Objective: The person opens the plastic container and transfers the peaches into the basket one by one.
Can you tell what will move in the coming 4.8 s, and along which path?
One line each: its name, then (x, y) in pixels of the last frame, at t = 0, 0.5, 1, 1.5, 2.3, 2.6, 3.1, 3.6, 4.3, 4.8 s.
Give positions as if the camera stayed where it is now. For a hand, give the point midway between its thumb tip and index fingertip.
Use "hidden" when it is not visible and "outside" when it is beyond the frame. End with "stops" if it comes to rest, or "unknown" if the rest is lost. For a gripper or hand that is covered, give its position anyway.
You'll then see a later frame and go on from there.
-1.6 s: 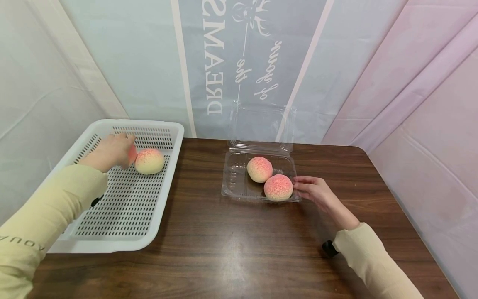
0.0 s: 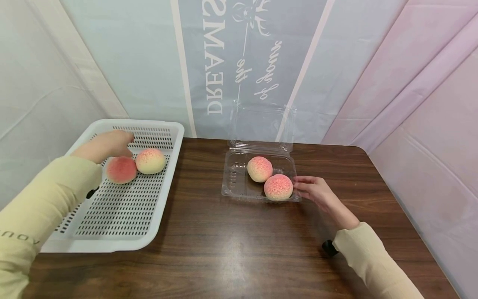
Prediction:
left hand: (132, 149) (136, 147) (141, 148) (146, 145) (152, 140) (156, 138) (163, 136) (168, 137) (176, 136) (182, 135)

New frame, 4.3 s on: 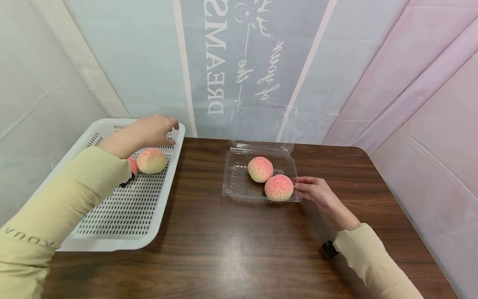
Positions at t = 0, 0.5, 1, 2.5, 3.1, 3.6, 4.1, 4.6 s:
left hand: (177, 136) (183, 136) (187, 135) (208, 135) (214, 138) (219, 140) (223, 142) (227, 144)

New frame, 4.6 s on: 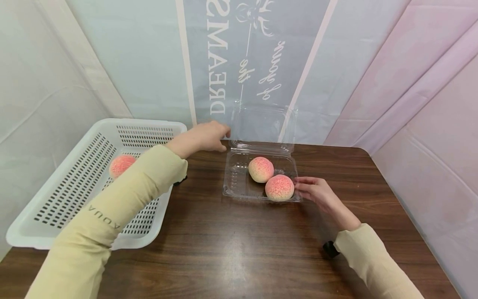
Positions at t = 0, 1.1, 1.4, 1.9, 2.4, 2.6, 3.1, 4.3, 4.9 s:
left hand: (229, 143) (238, 147) (240, 148) (244, 150) (247, 151) (249, 152) (254, 153) (263, 162) (267, 166)

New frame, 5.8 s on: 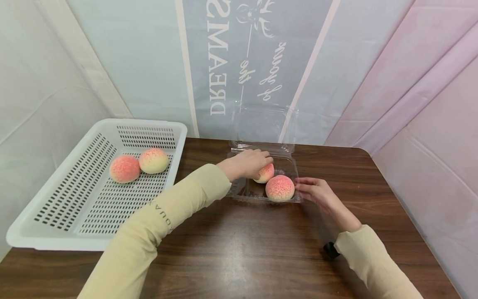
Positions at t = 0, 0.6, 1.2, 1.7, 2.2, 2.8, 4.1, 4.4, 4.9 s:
pink and yellow peach: (262, 171) (262, 172) (260, 173) (255, 178) (254, 180) (254, 180) (253, 174) stops
left hand: (269, 171) (273, 174) (272, 174) (265, 179) (263, 183) (262, 185) (259, 179) (260, 178) (261, 175)

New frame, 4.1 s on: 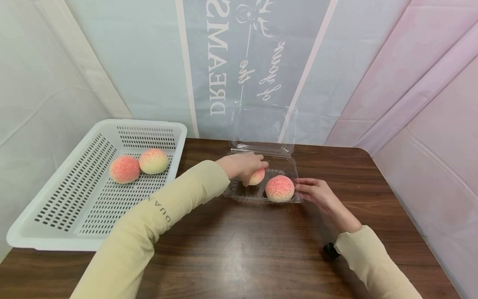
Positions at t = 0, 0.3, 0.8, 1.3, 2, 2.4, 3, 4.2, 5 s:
pink and yellow peach: (253, 174) (253, 173) (255, 170) (256, 168) (259, 165) (259, 162) (256, 159) (249, 151) (242, 148)
left hand: (259, 178) (260, 178) (261, 174) (261, 174) (264, 171) (264, 168) (262, 163) (257, 152) (248, 151)

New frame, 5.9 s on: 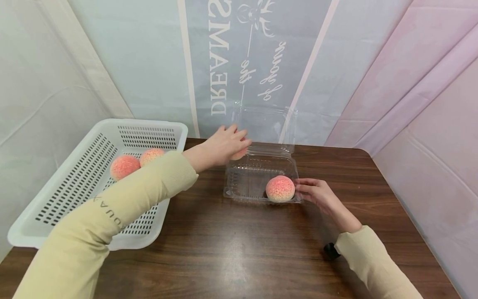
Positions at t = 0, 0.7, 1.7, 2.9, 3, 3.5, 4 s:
pink and yellow peach: (235, 148) (231, 149) (224, 150) (214, 151) (213, 151) (208, 152) (204, 151)
left hand: (249, 148) (244, 148) (235, 149) (226, 151) (225, 152) (218, 152) (214, 151)

